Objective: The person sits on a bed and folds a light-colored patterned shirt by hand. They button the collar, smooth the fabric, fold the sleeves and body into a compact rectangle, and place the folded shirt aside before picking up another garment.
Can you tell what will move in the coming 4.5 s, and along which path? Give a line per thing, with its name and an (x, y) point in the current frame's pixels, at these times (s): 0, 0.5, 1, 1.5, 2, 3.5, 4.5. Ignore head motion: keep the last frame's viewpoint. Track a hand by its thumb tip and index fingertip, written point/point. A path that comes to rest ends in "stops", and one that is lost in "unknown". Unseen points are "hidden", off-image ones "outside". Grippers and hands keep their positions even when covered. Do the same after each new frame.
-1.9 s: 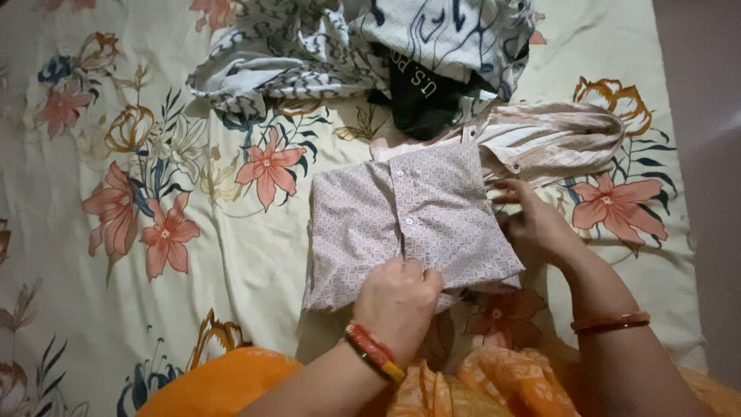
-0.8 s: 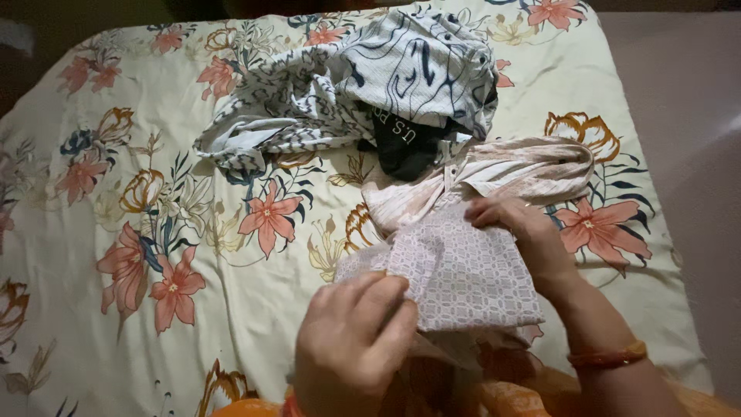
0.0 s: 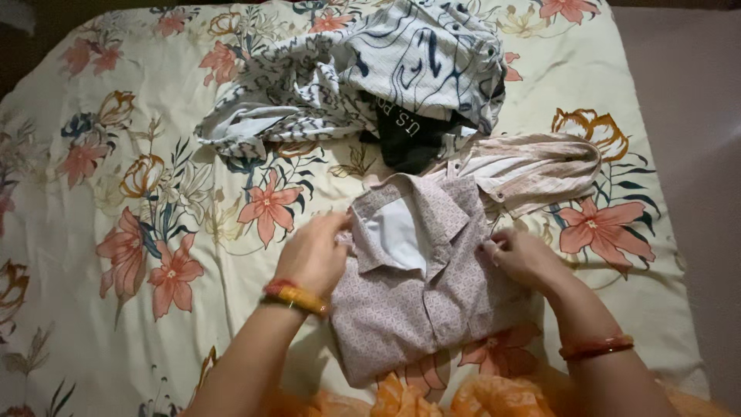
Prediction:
pale mauve patterned shirt: (423, 278) (421, 275) (419, 268) (403, 244) (191, 263) (116, 346) (116, 346)
left hand: (342, 239)/(345, 220) (332, 253)/(322, 248) (358, 267)/(349, 266) (332, 239)/(327, 218) (64, 306)/(53, 277) (111, 389)/(63, 383) (122, 376)/(87, 375)
right hand: (484, 244)/(494, 240) (489, 223)/(497, 218) (482, 232)/(493, 229) (483, 201)/(496, 196) (290, 182)/(306, 168) (125, 356)/(118, 283) (344, 245)/(357, 174)

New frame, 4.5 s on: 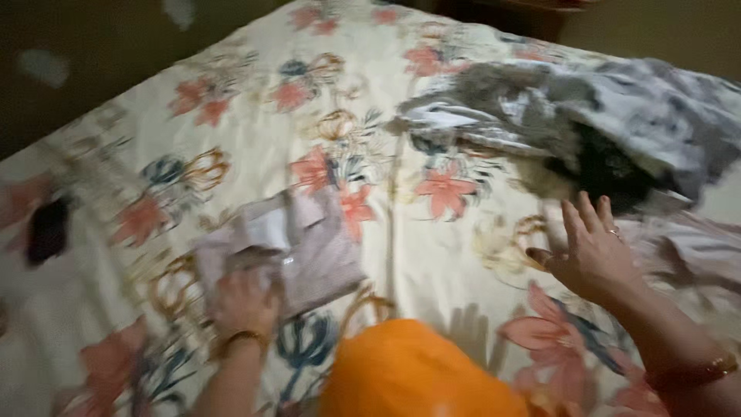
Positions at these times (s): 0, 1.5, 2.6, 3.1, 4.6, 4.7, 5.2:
white and beige striped shirt: (683, 255) (668, 305) (637, 293) (647, 292) (631, 291) stops
left hand: (273, 287)/(246, 274) (548, 338)/(526, 331) (580, 329)/(563, 302) (577, 327)/(583, 322) (575, 317)/(561, 305) (574, 318)/(560, 303) (573, 315)/(562, 297)
right hand: (528, 255)/(565, 198) (631, 320)/(607, 305) (627, 336)/(603, 324) (630, 333)/(606, 323) (595, 328)/(590, 320) (593, 327)/(591, 322) (589, 320)/(583, 312)

